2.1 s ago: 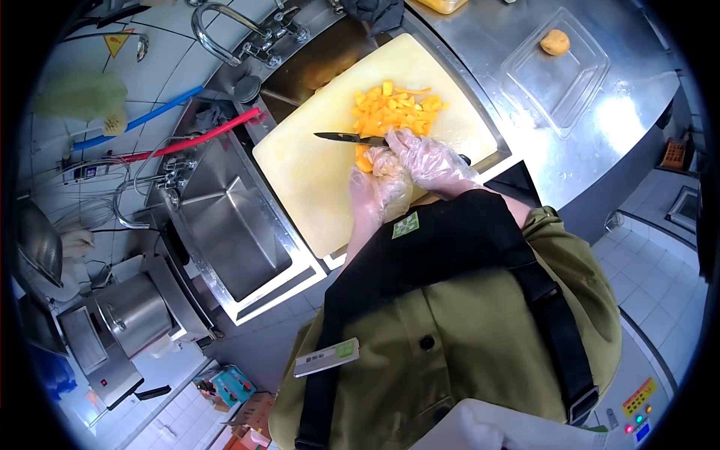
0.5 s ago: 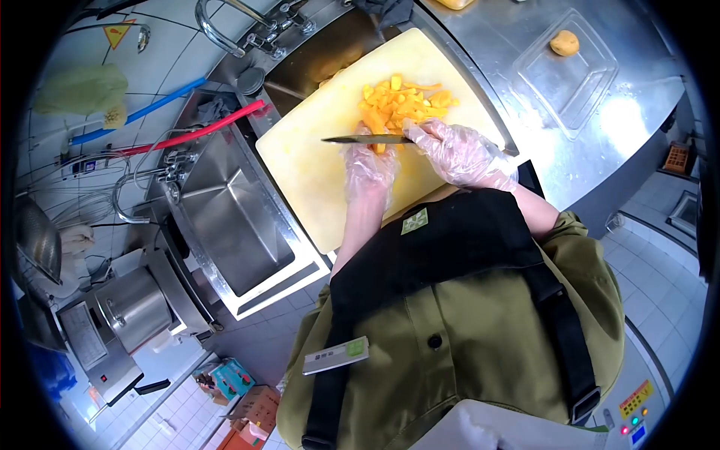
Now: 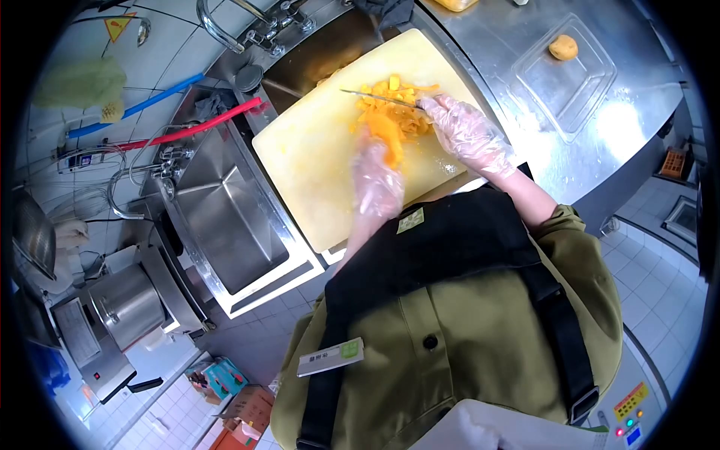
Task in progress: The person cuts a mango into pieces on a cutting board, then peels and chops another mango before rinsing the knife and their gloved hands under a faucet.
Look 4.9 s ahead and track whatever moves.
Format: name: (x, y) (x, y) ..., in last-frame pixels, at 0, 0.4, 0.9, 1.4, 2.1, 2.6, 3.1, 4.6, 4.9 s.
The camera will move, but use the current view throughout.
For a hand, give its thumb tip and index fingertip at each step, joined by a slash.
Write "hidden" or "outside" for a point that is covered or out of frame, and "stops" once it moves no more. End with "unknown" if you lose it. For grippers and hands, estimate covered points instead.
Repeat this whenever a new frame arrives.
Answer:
black-handled kitchen knife: (399, 102) (385, 126) (387, 133) (390, 107) (380, 116) (378, 132) (391, 148) (366, 134) (373, 131)
mango slice with skin: (386, 135) (382, 141) (378, 136) (379, 137) (384, 144) (353, 125) (349, 134) (375, 148) (387, 153)
left hand: (376, 137)/(375, 125) (382, 143)/(371, 124) (368, 140)/(364, 124) (375, 144)/(372, 130) (385, 149)/(391, 134) (356, 125)/(365, 114) (328, 137)/(340, 118) (341, 133)/(362, 113) (363, 125)/(369, 112)
right hand: (440, 121)/(425, 100) (426, 141)/(410, 121) (434, 143)/(414, 124) (426, 127)/(416, 108) (416, 141)/(409, 121) (412, 155)/(401, 134) (420, 161)/(408, 148) (390, 129)/(381, 131) (400, 145)/(396, 134)

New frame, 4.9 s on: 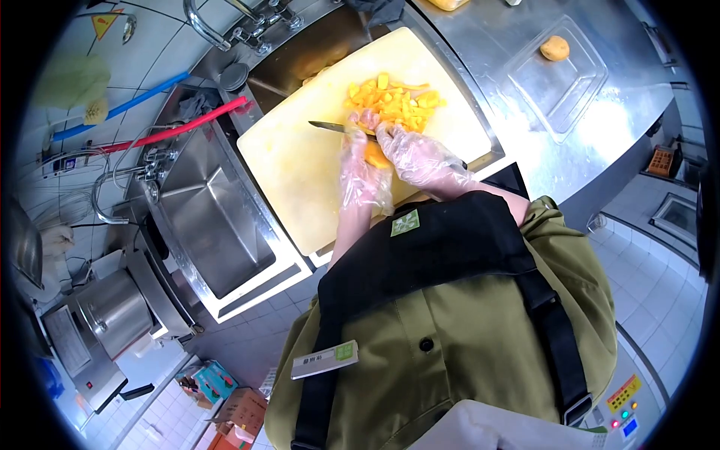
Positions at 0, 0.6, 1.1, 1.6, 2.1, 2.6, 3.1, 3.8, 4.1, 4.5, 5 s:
black-handled kitchen knife: (362, 132) (427, 123) (432, 108) (458, 126) (494, 120) (344, 71) (219, 165) (217, 149) (220, 161) (293, 183) (306, 135)
mango slice with skin: (376, 154) (346, 158) (280, 84) hidden hidden hidden hidden hidden hidden hidden hidden
mango: (554, 48) (554, 48) (554, 48) (554, 48) (562, 61) (274, 116) (230, 188) (241, 159) (251, 137) (285, 164) (284, 171)
left hand: (352, 125)/(357, 111) (348, 153)/(355, 126) (279, 58)/(287, 54) (558, 56)/(550, 54) (575, 60)/(579, 58) (266, 132)/(263, 97) (226, 218)/(208, 179) (235, 176)/(215, 152) (232, 152)/(236, 138) (254, 149)/(276, 135) (282, 156)/(266, 148)
right hand: (390, 145)/(385, 134) (438, 136)/(442, 136) (452, 124)/(452, 131) (472, 136)/(474, 139) (506, 129)/(504, 137) (382, 97)/(395, 104) (258, 172)/(266, 168) (265, 175)/(276, 164) (267, 177)/(276, 167) (290, 172)/(308, 175) (314, 136)/(331, 152)

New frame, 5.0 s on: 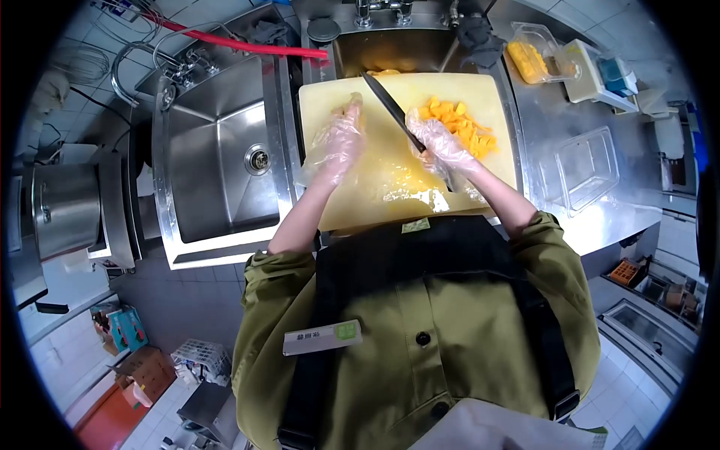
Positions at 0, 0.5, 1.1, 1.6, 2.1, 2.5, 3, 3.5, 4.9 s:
black-handled kitchen knife: (399, 116) (341, 101) (394, 99) (400, 107) (409, 105) (409, 113) (393, 104) (378, 121) (455, 109)
mango: (348, 138) (347, 144) (360, 133) (379, 145) (374, 119) (384, 99) (373, 78) (372, 85) (340, 137)
left hand: (355, 123)/(342, 107) (335, 118)/(349, 110) (376, 149)/(356, 106) (394, 175)/(391, 136) (382, 147)/(380, 113) (395, 118)/(389, 95) (375, 74)/(375, 66) (318, 70)/(375, 65) (389, 91)/(419, 98)
right hand: (410, 120)/(410, 142) (353, 117)/(360, 134) (412, 132)/(427, 131) (426, 154)/(437, 150) (435, 156)/(438, 154) (424, 146)/(433, 134) (402, 131)/(414, 128) (396, 135)/(397, 142) (467, 128)/(465, 116)

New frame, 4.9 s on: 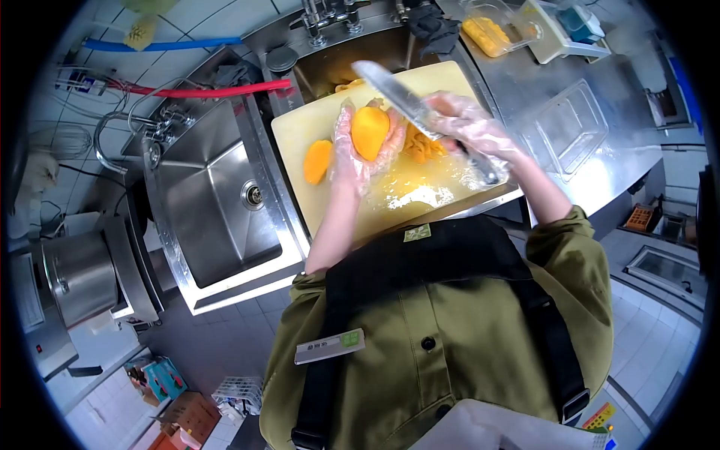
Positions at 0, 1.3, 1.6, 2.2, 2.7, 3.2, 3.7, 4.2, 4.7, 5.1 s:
black-handled kitchen knife: (414, 108) (479, 110) (489, 107) (479, 124) (475, 89) (463, 88) (444, 125) (424, 139) (416, 142) (405, 140)
mango half: (369, 132) (426, 119) (428, 121) (421, 110) (435, 92) (449, 111) (423, 118) (414, 147) (411, 156) (406, 161)
left hand: (348, 107)/(379, 106) (406, 82)/(441, 90) (411, 82)/(434, 89) (398, 74)/(418, 71) (411, 88)/(406, 72) (445, 111)/(453, 93) (421, 129)/(418, 118) (417, 156)/(411, 148) (400, 161)/(402, 153) (415, 177)/(404, 160)
right hand: (428, 124)/(427, 111) (523, 113)/(505, 95) (519, 123)/(506, 99) (513, 138)/(497, 120) (467, 109)/(466, 102) (462, 105)/(454, 102) (481, 151)/(469, 130) (455, 163)/(446, 142) (446, 169)/(437, 147) (441, 170)/(433, 149)

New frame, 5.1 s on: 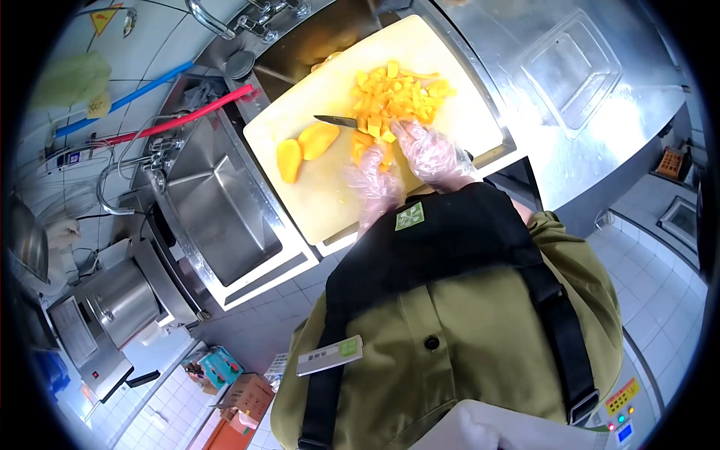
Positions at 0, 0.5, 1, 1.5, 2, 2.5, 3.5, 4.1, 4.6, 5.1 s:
black-handled kitchen knife: (362, 124) (362, 108) (381, 113) (359, 137) (388, 96) (382, 114) (367, 129) (373, 124) (388, 109) (373, 122)
mango half: (372, 143) (377, 142) (371, 136) (352, 127) (360, 133) (355, 120) (361, 138) (370, 141) (379, 137) (377, 146)
left hand: (387, 158)/(370, 143) (386, 152)/(376, 141) (377, 153)/(372, 141) (354, 145)/(354, 138) (374, 142)/(361, 132) (381, 123)/(359, 112) (378, 142)/(372, 129) (366, 148)/(362, 142) (369, 137)/(365, 126) (369, 149)/(363, 138)
right hand: (409, 148)/(397, 126) (400, 129)/(394, 121) (412, 138)/(404, 122) (396, 163)/(387, 135) (407, 126)/(407, 106) (410, 152)/(404, 127) (408, 151)/(393, 124) (407, 147)/(398, 122) (412, 140)/(407, 119) (411, 145)/(401, 121)

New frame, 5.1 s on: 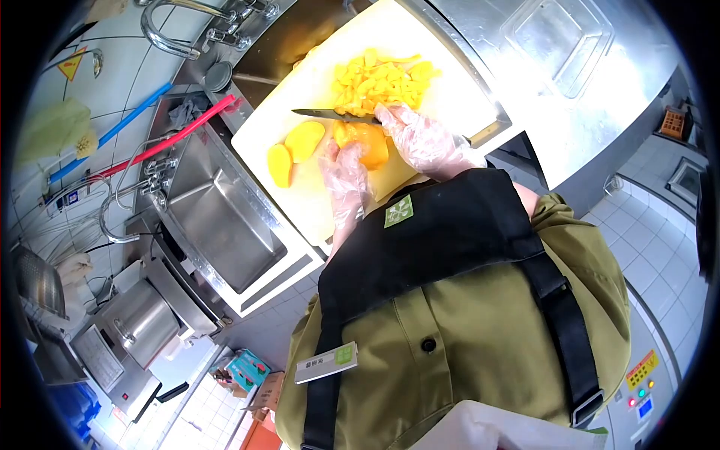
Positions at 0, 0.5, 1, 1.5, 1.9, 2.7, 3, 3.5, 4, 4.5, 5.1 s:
black-handled kitchen knife: (354, 117) (355, 118) (350, 113) (356, 136) (352, 139) (395, 89) (391, 90) (376, 100) (340, 115) (354, 127) (358, 109)
mango half: (362, 142) (354, 140) (359, 139) (357, 148) (353, 151) (267, 93) hidden hidden hidden hidden hidden
mango half: (304, 139) (304, 139) (304, 139) (304, 139) (304, 139) (304, 139) (303, 142) (297, 135) (306, 128) (294, 128) (298, 122)
left hand: (354, 146)/(347, 135) (347, 145)/(338, 130) (355, 146)/(342, 132) (344, 145)/(342, 132) (345, 146)/(343, 128) (251, 99)/(258, 95) (290, 135)/(280, 126) (264, 132)/(286, 109) (278, 123)/(295, 104) (268, 121)/(289, 100) (301, 123)/(291, 109)
right hand: (398, 135)/(383, 112) (394, 137)/(386, 117) (388, 133)/(374, 113) (398, 141)/(380, 123) (399, 147)/(377, 126) (421, 107)/(422, 100) (421, 111)/(422, 102) (410, 115)/(399, 93) (376, 117)/(370, 108) (398, 124)/(367, 109) (398, 114)/(379, 93)

